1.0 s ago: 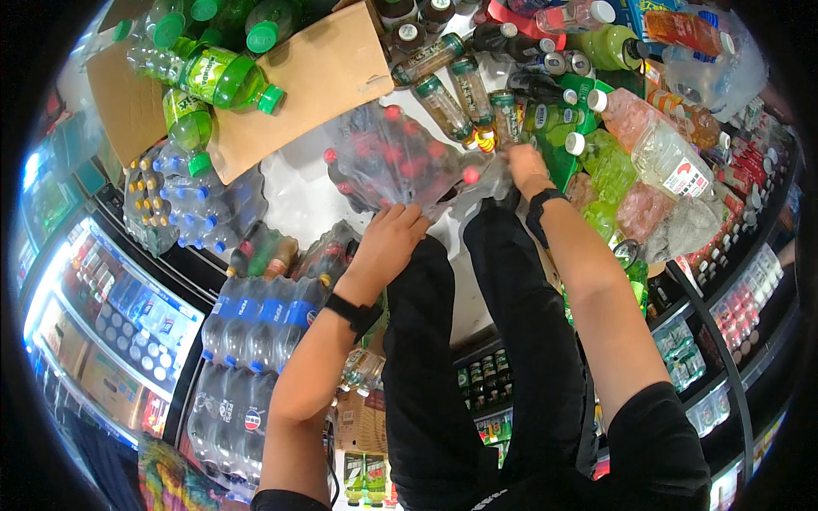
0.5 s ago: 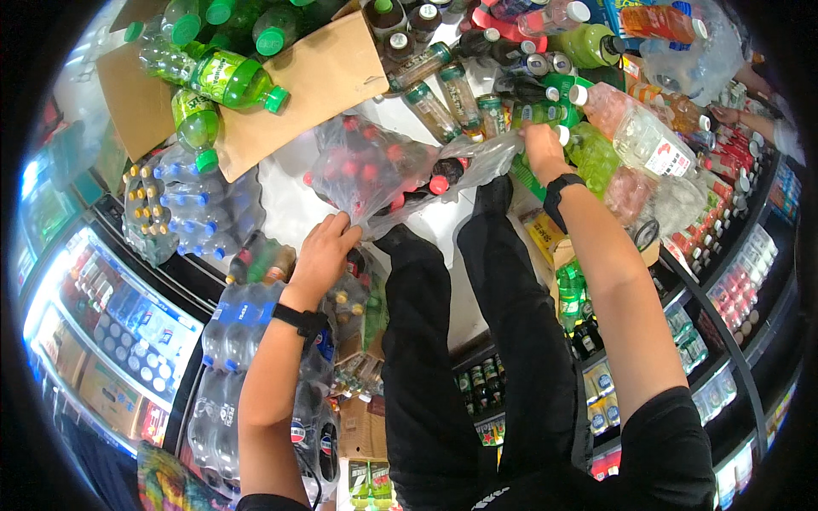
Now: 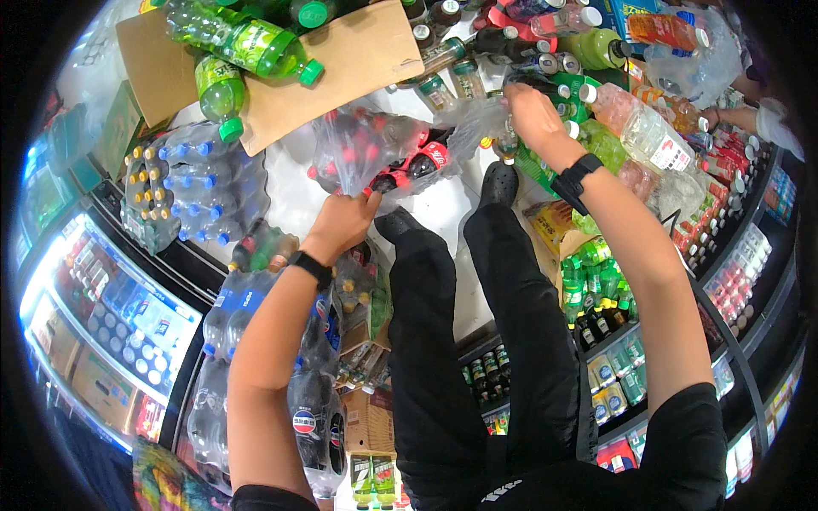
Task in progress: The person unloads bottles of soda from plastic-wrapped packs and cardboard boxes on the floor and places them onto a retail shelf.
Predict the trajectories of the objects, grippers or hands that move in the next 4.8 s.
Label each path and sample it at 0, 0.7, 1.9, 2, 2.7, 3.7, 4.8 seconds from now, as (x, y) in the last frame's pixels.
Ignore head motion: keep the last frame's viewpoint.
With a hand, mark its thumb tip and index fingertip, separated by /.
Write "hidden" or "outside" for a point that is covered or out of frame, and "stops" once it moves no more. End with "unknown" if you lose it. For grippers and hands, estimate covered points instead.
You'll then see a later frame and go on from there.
Coca-Cola bottle with red label: (390, 181) (390, 181) (365, 167) (362, 165) (318, 195) hidden hidden
Coca-Cola bottle with red label: (427, 160) (427, 160) (427, 160) (427, 160) (427, 160) (492, 270) outside
left hand: (370, 214)/(372, 203) (385, 187)/(383, 186) (373, 202)/(373, 197) (374, 202)/(373, 197) (410, 213)/(383, 197) (383, 442)/(387, 405) unknown
right hand: (511, 102)/(514, 99) (466, 176)/(466, 175) (399, 168)/(402, 147) (391, 168)/(393, 147) (420, 149)/(426, 142) (498, 300)/(512, 296) outside

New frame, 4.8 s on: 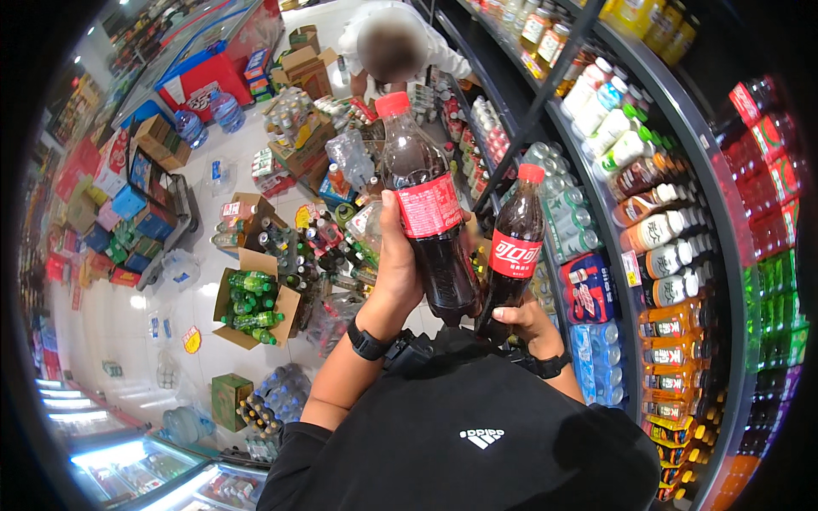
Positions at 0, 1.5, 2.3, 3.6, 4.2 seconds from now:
Coca-Cola bottle with red label: (429, 211) (564, 168) (595, 71) (732, 106) (763, 120)
Coca-Cola bottle with red label: (513, 258) (639, 243) (621, 188) (696, 308) (712, 319)
left hand: (380, 189)/(453, 200) (550, 92)/(551, 92) (585, 62)/(597, 79) (725, 118)/(725, 123) (747, 132)/(750, 137)
right hand: (498, 317)/(479, 284) (596, 305)/(590, 245) (552, 228)/(586, 195) (645, 317)/(665, 307) (672, 318)/(681, 328)

